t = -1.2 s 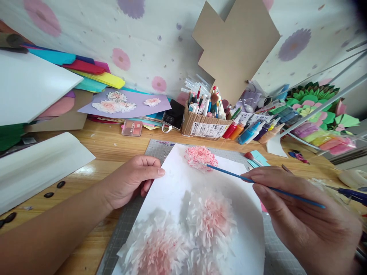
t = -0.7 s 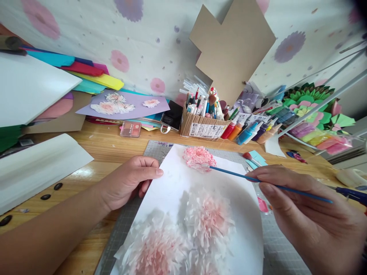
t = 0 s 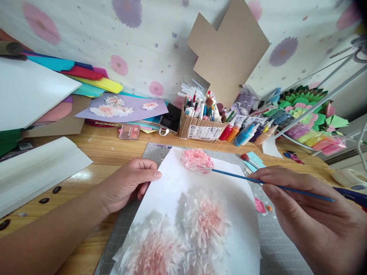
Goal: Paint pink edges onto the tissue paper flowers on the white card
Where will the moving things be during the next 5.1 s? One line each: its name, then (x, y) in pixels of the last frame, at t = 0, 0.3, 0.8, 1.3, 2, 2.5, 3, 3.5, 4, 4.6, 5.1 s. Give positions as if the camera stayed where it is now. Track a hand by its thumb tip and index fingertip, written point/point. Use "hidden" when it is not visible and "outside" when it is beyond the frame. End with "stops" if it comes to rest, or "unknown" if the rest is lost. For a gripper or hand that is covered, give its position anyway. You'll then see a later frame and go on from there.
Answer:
thin blue paintbrush: (268, 184) (266, 184) (259, 183) (255, 184) (295, 194) (317, 199) outside (273, 190) (264, 190) (276, 193) (273, 193)
right hand: (262, 187)/(261, 182) (259, 188)/(258, 184) (255, 188)/(254, 182) (251, 186)/(249, 182) unknown

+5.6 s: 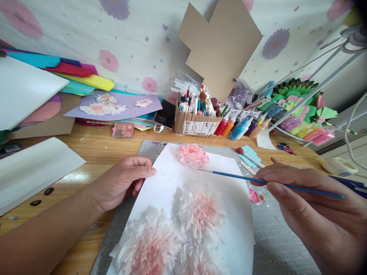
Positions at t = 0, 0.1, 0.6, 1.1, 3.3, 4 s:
thin blue paintbrush: (271, 183) (269, 180) (264, 182) (266, 182) (271, 185) (264, 177)

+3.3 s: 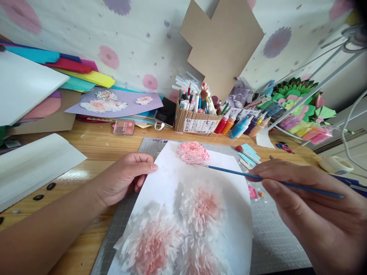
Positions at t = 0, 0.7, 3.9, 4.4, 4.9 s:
thin blue paintbrush: (270, 180) (263, 173) (324, 181) (313, 182) (325, 187)
right hand: (266, 179)/(266, 174) (260, 174)/(257, 174) (331, 174)/(330, 178) (315, 172)/(317, 177) (332, 179)/(333, 182)

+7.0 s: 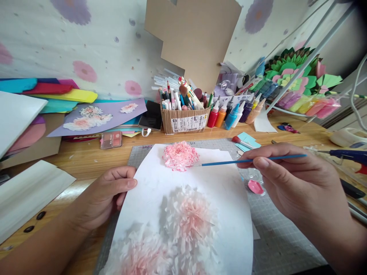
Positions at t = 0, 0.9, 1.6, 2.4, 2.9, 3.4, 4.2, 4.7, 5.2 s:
thin blue paintbrush: (248, 161) (248, 165) (253, 164) (246, 163) (246, 164) (249, 168) (252, 183) (253, 183) (291, 167)
right hand: (254, 161)/(255, 154) (249, 166)/(246, 164) (254, 164)/(250, 163) (248, 163)/(247, 164) (247, 166)/(246, 164) (250, 170)/(245, 166) (243, 187)/(238, 182) (246, 187)/(240, 184) (298, 168)/(302, 166)

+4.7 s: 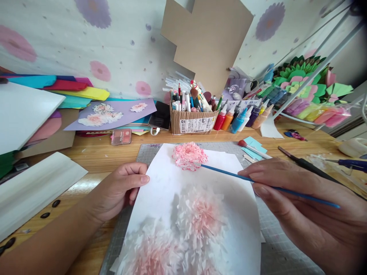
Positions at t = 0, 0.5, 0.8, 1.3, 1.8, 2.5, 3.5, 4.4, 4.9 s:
white card with tissue paper flowers: (189, 208) (187, 209) (183, 218) (179, 225) outside (184, 230) (184, 216) (182, 216) (181, 219)
thin blue paintbrush: (264, 183) (301, 170) (322, 155) (246, 158) (250, 150) (363, 145) (277, 166) (288, 161) (285, 159)
left hand: (152, 178)/(136, 191) (150, 180)/(134, 190) (147, 180)/(132, 188) (144, 169)/(129, 187) (147, 218)/(151, 193) (144, 170)/(159, 167) (140, 173)/(156, 180) (142, 173)/(160, 176) (142, 172)/(162, 172)
right hand: (256, 187)/(253, 183) (309, 172)/(313, 170) (350, 148)/(352, 154) (272, 160)/(255, 156) (283, 152)/(261, 145) unknown

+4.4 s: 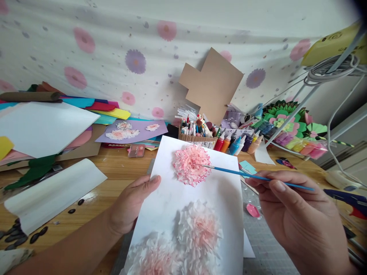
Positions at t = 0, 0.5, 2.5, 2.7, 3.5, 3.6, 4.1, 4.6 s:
white card with tissue paper flowers: (189, 213) (189, 215) hidden hidden (185, 212) (183, 212) (177, 213) (177, 214)
thin blue paintbrush: (256, 177) (251, 175) (293, 200) (287, 200) (284, 208) (277, 210) (245, 217) (242, 216)
right hand: (270, 182)/(274, 179) (265, 183)/(268, 178) (294, 194)/(294, 199) (286, 194)/(288, 198) (292, 222)/(295, 207) (282, 228)/(284, 210) (256, 231)/(238, 223) (254, 230)/(235, 223)

